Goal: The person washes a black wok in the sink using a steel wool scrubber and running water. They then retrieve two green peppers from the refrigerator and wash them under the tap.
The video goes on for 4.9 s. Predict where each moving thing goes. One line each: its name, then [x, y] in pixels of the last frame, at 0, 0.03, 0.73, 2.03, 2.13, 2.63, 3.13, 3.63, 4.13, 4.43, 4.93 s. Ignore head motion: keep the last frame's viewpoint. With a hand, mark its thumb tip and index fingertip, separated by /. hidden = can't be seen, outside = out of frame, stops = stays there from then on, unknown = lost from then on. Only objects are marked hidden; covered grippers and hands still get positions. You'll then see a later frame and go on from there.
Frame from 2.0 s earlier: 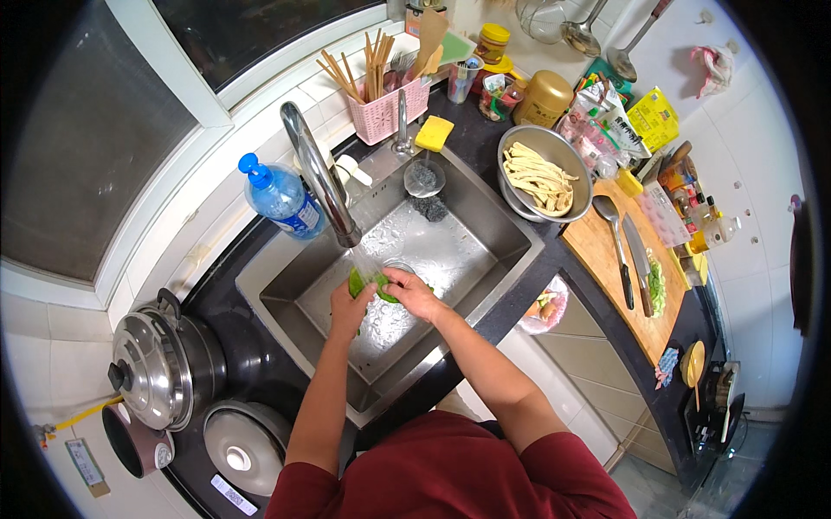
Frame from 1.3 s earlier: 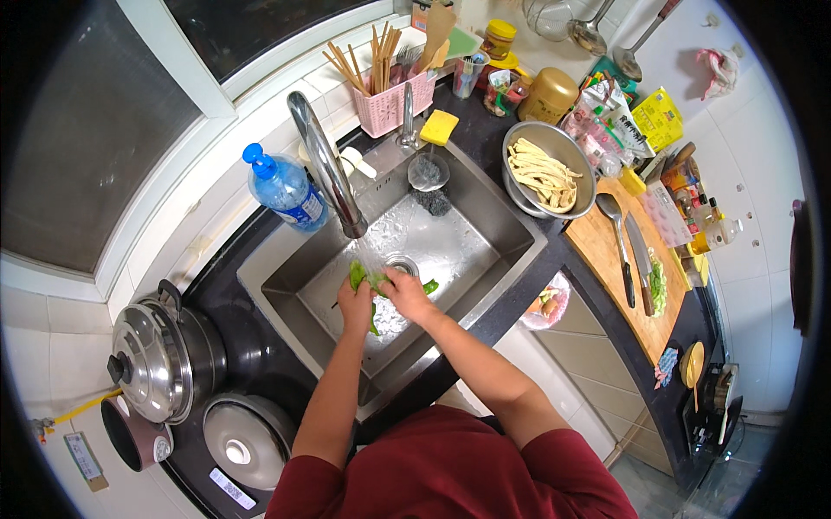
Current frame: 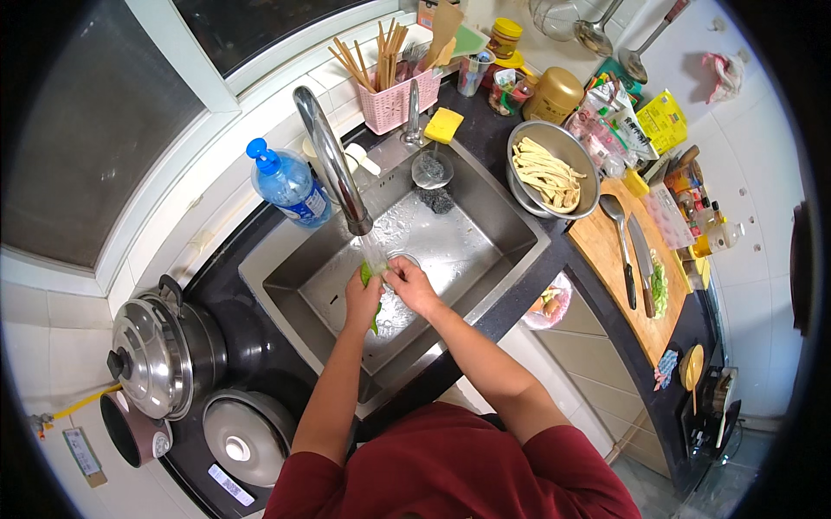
green peppers: [370, 279] [370, 279] [378, 293] [386, 289] [386, 289] [381, 291] [384, 289] [376, 279] [385, 291] [392, 295] [404, 293]
left hand: [378, 275]/[379, 270] [377, 274]/[379, 270] [373, 271]/[375, 269] [385, 275]/[386, 268] [386, 275]/[387, 268] [376, 273]/[374, 269] [381, 274]/[373, 270] [378, 276]/[373, 271] [383, 282]/[382, 272] [389, 282]/[395, 273] [395, 281]/[404, 269]
right hand: [386, 272]/[386, 270] [386, 273]/[386, 271] [388, 268]/[382, 268] [396, 266]/[392, 263] [396, 264]/[392, 263] [383, 273]/[386, 265] [385, 273]/[389, 267] [385, 270]/[385, 264] [395, 271]/[392, 268] [401, 277]/[399, 270] [411, 281]/[415, 274]

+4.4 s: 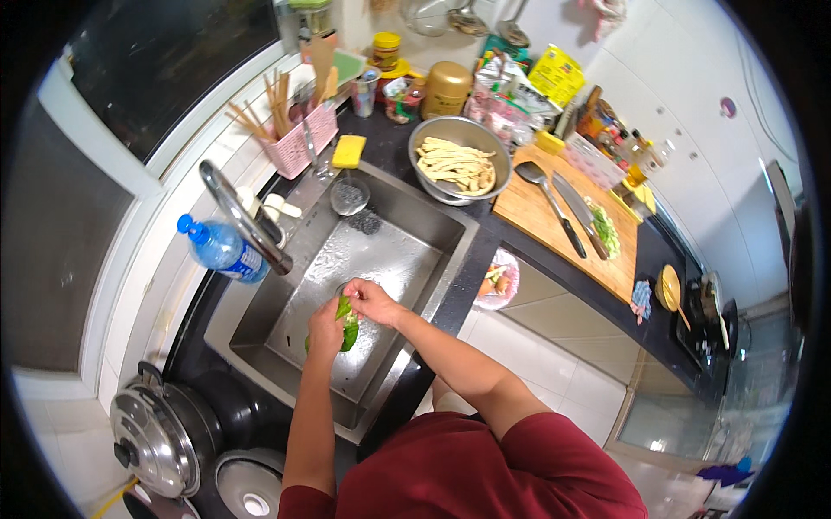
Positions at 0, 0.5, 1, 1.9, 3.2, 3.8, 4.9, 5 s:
green peppers: [347, 322] [355, 316] [352, 307] [328, 317] [333, 308] [332, 301] [337, 305] [339, 305]
left hand: [339, 310]/[342, 300] [344, 308]/[350, 294] [347, 303]/[351, 292] [322, 317]/[315, 308] [332, 312]/[327, 308] [333, 309]/[327, 296] [323, 297]/[322, 297] [323, 296]/[323, 295]
right hand: [349, 302]/[345, 297] [358, 303]/[360, 295] [356, 300]/[356, 293] [362, 287]/[353, 281] [346, 294]/[347, 295] [345, 303]/[343, 300] [495, 271]/[494, 270] [492, 276]/[492, 272]

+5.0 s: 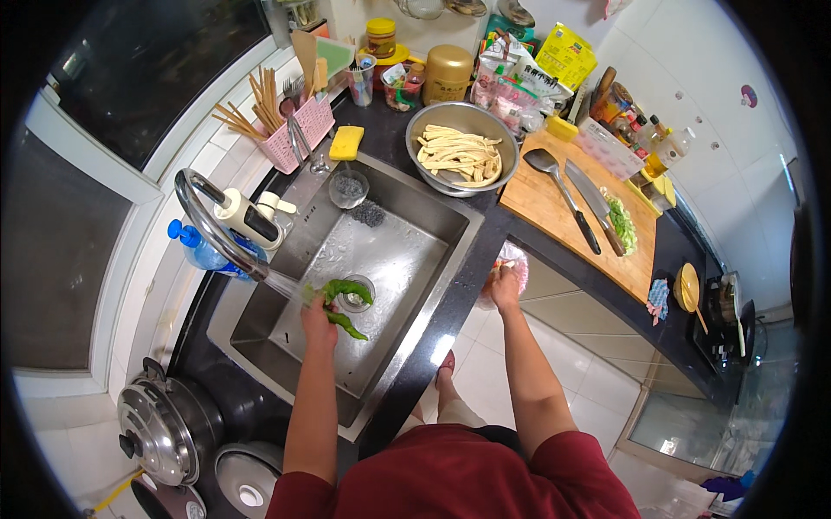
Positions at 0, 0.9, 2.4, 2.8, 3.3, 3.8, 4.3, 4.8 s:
green peppers: [338, 301] [320, 304] [333, 302] [321, 309] [328, 309] [313, 301] [327, 308] [295, 309]
left hand: [322, 292]/[322, 292] [299, 295]/[302, 296] [311, 290]/[317, 283] [301, 307]/[313, 281] [331, 299]/[329, 290] [329, 305]/[317, 291] [325, 297]/[322, 292] [282, 295]/[297, 292]
right hand: [499, 271]/[500, 266] [332, 293]/[327, 278] [374, 295]/[359, 282] [347, 285]/[339, 278] [335, 278]/[329, 270] [322, 266]/[318, 254] [290, 225]/[297, 208] [299, 296]/[298, 288]

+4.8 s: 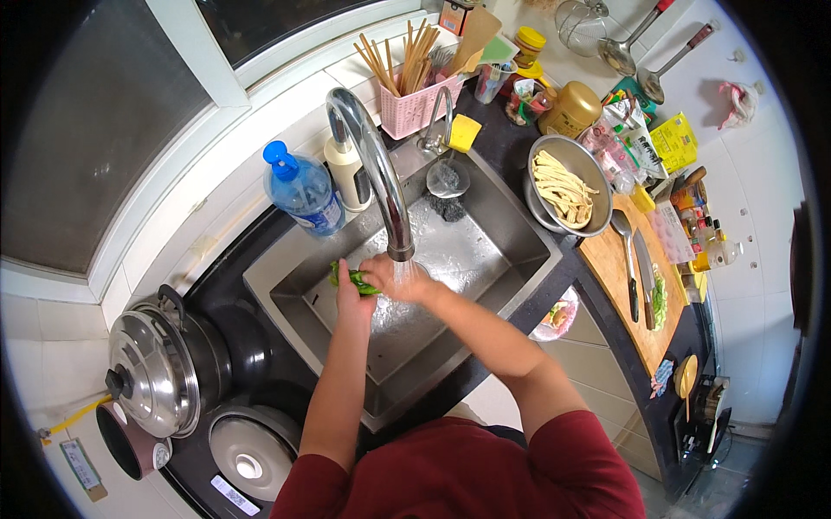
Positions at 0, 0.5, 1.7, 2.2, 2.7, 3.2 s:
green peppers: [356, 279] [374, 270] [374, 277] [383, 273] [391, 273] [374, 261]
left hand: [343, 259]/[360, 261] [362, 251]/[368, 254] [330, 259]/[356, 260] [338, 254]/[360, 256] [352, 249]/[363, 251] [380, 263]/[373, 253]
right hand: [370, 269]/[368, 259] [396, 219]/[404, 207] [421, 289]/[404, 267] [432, 288]/[430, 281] [451, 297]/[451, 293] [463, 298]/[462, 294]

